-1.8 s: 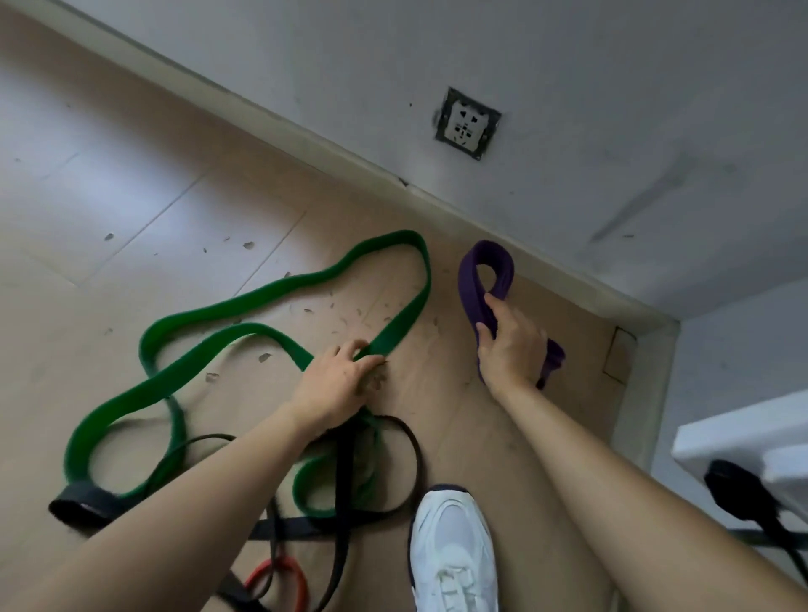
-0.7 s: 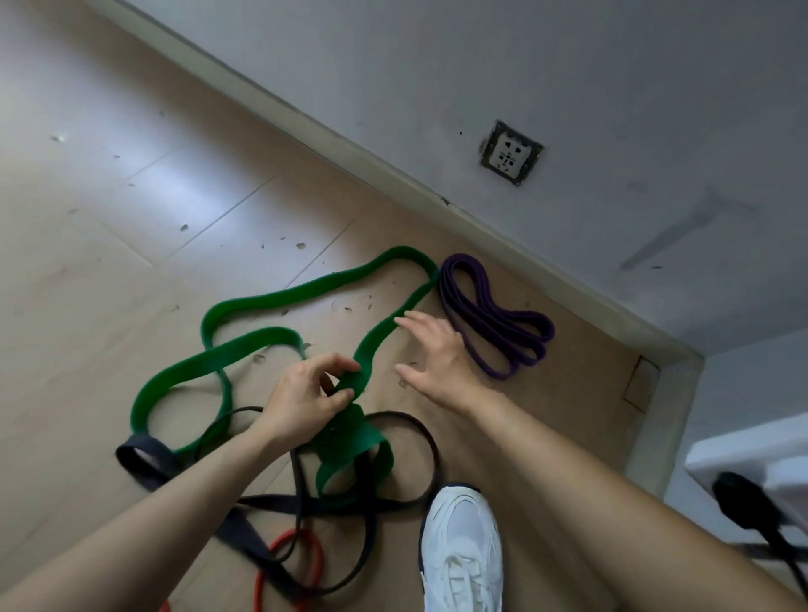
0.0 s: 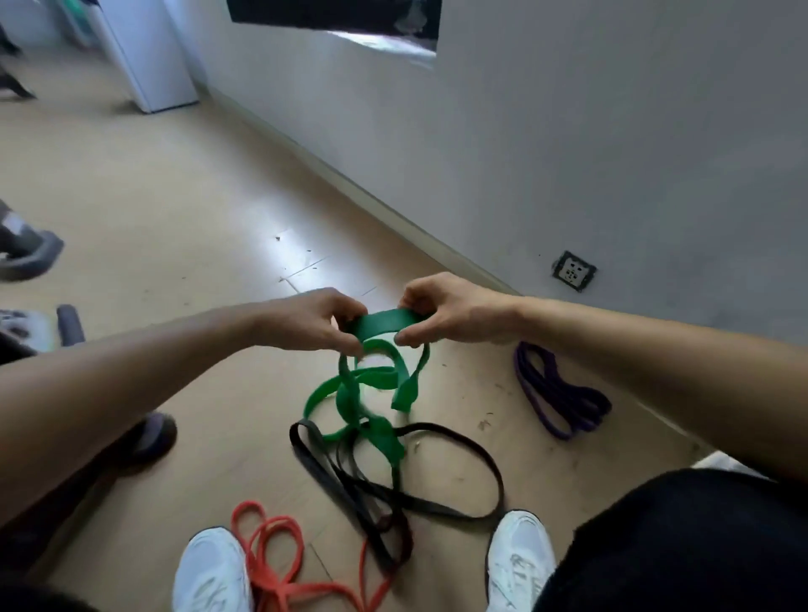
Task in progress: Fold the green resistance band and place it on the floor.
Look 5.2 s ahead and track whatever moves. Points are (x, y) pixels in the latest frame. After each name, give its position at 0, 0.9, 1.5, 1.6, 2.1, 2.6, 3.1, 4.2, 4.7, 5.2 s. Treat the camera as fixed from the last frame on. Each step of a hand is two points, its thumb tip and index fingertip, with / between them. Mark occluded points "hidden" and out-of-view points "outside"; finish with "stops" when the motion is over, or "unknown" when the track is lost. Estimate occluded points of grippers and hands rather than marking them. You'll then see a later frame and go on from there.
green resistance band: (372, 372) (353, 377) (365, 353) (364, 350) (358, 341) (327, 335) (361, 352) (342, 310) (323, 294) (341, 303)
left hand: (362, 351)/(361, 348) (344, 271)/(344, 266) (370, 279)/(384, 255) (392, 282)/(397, 256) (423, 270)/(414, 259) (380, 236)/(383, 230) (392, 294)/(403, 272) (378, 260)/(411, 234) (339, 238)/(369, 232) (400, 270)/(411, 200)
right hand: (396, 341)/(403, 326) (446, 263)/(471, 257) (436, 230)/(448, 223) (440, 201)/(457, 205) (465, 144)/(473, 154) (471, 278)/(465, 245) (419, 265)/(418, 253) (472, 304)/(468, 280) (497, 226)/(476, 228) (515, 184)/(499, 191)

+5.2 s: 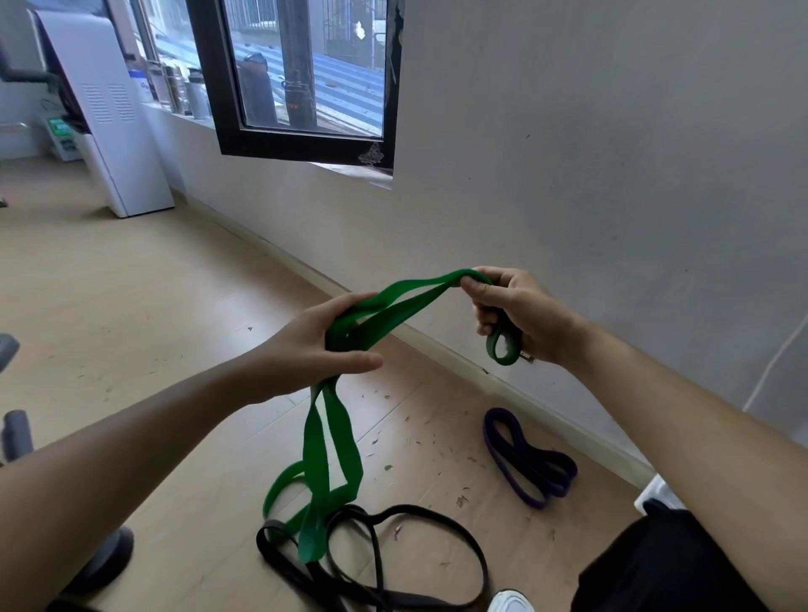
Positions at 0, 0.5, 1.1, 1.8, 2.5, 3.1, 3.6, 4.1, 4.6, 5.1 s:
green resistance band: (331, 385) (329, 386) (360, 399) (403, 388) (397, 393) (358, 373) (355, 390) (375, 337) (375, 361) (379, 354)
left hand: (379, 355)/(385, 300) (347, 311)/(376, 288) (381, 346)/(384, 311) (392, 357)/(384, 347) (421, 365)/(409, 354) (394, 343)/(405, 312) (392, 354)/(404, 318) (365, 323)/(380, 311) (392, 292)/(408, 273) (389, 299)/(409, 300)
right hand: (460, 286)/(450, 290) (456, 376)/(443, 356) (408, 322)/(391, 310) (442, 297)/(423, 287) (454, 296)/(430, 284) (473, 343)/(451, 317) (422, 327)/(417, 309) (475, 291)/(467, 281) (408, 335)/(400, 310) (429, 300)/(413, 311)

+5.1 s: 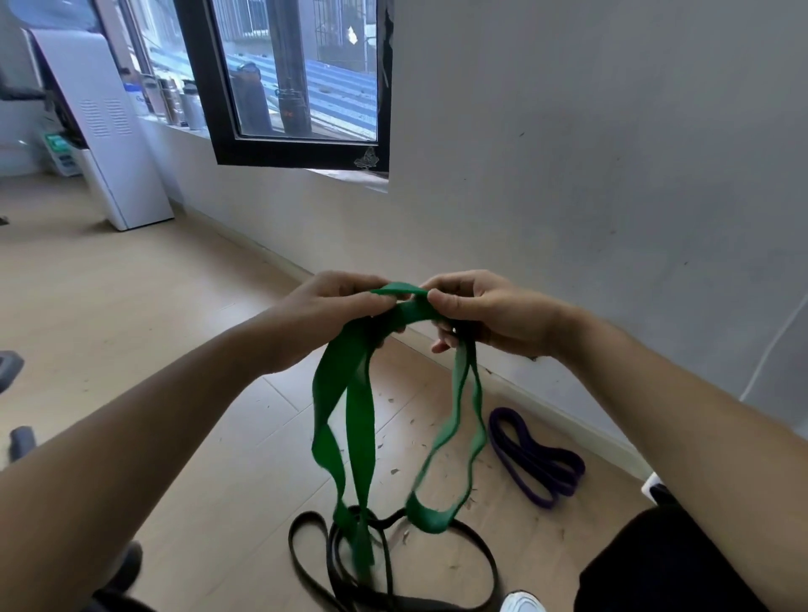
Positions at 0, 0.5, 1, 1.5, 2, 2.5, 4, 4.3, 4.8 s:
green resistance band: (379, 360) (383, 360) (407, 349) (382, 393) (424, 333) (421, 360) (407, 345) (413, 338) (405, 349)
left hand: (387, 304)/(407, 305) (391, 344)/(405, 289) (397, 322)/(415, 293) (418, 328)/(415, 296) (404, 362)/(415, 341) (406, 329)/(430, 331) (402, 368)/(406, 366) (402, 338)/(410, 335) (391, 344)/(403, 340)
right hand: (427, 304)/(411, 316) (419, 334)/(409, 304) (448, 315)/(432, 303) (418, 328)/(406, 312) (448, 274)/(439, 272) (438, 291)/(435, 287) (460, 259)/(458, 258) (472, 300)/(468, 291) (440, 358)/(425, 330)

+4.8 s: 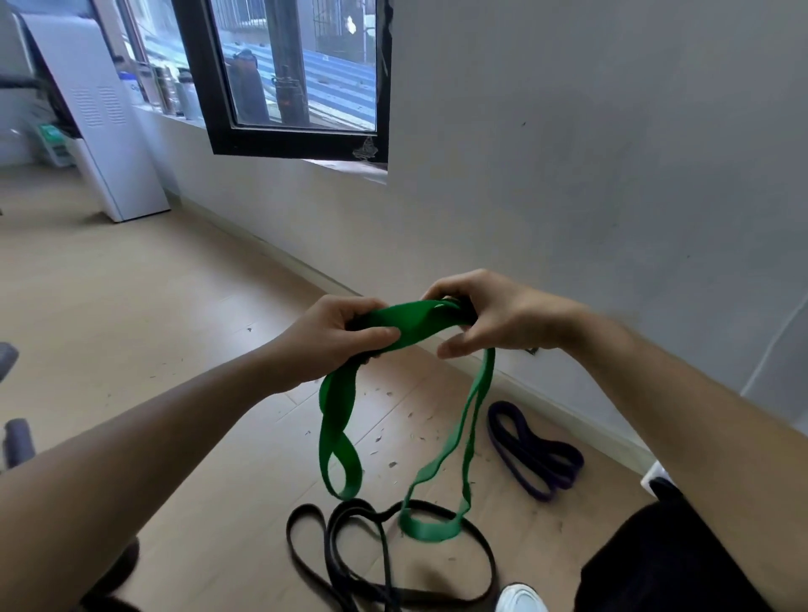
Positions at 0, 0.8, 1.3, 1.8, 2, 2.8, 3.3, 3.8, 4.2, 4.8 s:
green resistance band: (404, 341) (428, 339) (429, 375) (464, 362) (465, 360) (450, 338) (453, 393) (391, 377) (410, 364) (437, 385)
left hand: (390, 335)/(402, 332) (364, 382)/(374, 357) (368, 430)/(381, 424) (341, 383)/(344, 375) (317, 328)/(316, 318) (329, 388)/(332, 368) (433, 359)/(429, 334) (403, 317)/(409, 303) (384, 332)/(390, 315) (464, 400)/(446, 342)
right hand: (440, 349)/(424, 321) (452, 286)/(443, 284) (466, 261)/(469, 262) (503, 276)/(508, 279) (506, 283)/(511, 285) (490, 286)/(485, 275) (446, 298)/(435, 283) (446, 352)/(427, 320) (441, 317)/(433, 290) (438, 288)/(430, 255)

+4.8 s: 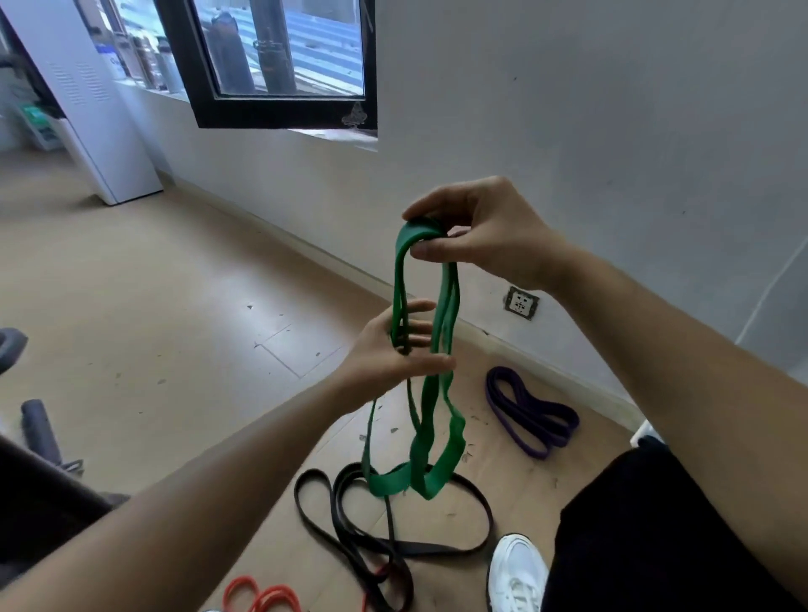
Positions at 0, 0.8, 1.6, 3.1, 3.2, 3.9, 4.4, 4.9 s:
green resistance band: (423, 347) (448, 359) (409, 319) (388, 278) (387, 278) (387, 287) (375, 299) (404, 273)
left hand: (450, 362)/(434, 307) (460, 397)/(452, 375) (406, 336)/(415, 301) (390, 316)/(394, 287) (391, 312)/(397, 285) (387, 277)/(390, 263) (388, 250)/(393, 248) (405, 289)/(396, 261)
right hand: (419, 250)/(411, 218) (485, 230)/(476, 211) (530, 342)/(502, 331) (417, 277)/(407, 259) (414, 274)/(406, 257) (435, 295)/(426, 287) (393, 276)/(389, 267) (419, 226)/(415, 222)

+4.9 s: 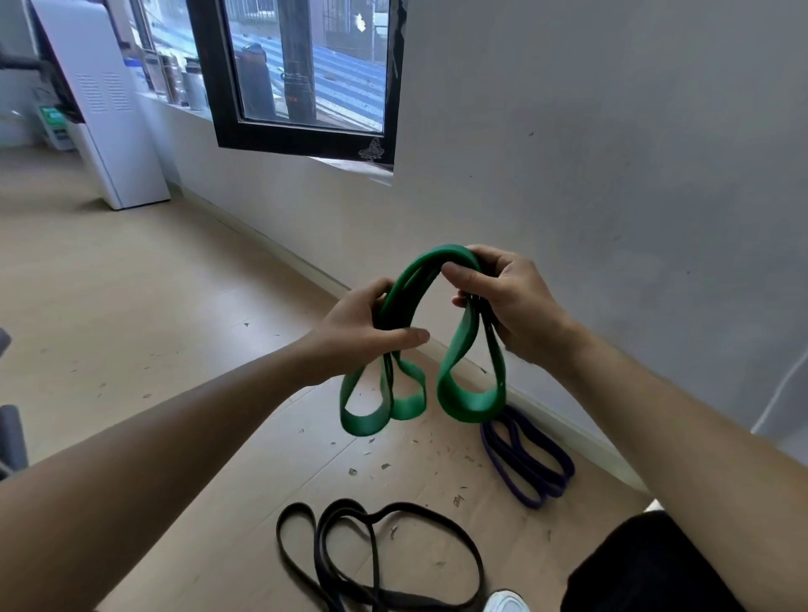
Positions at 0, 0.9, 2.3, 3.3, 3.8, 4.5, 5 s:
green resistance band: (423, 315) (416, 352) (422, 338) (469, 409) (479, 475) (473, 485) (472, 490)
left hand: (423, 332)/(415, 302) (409, 285)/(391, 287) (376, 262)/(382, 263) (409, 376)/(395, 337) (447, 455)/(454, 416) (441, 470)/(444, 450) (438, 470)/(445, 447)
right hand: (444, 271)/(438, 266) (424, 307)/(436, 296) (429, 329)/(420, 279) (459, 403)/(433, 361) (477, 484)/(449, 449) (487, 499)/(458, 460) (489, 518)/(477, 481)

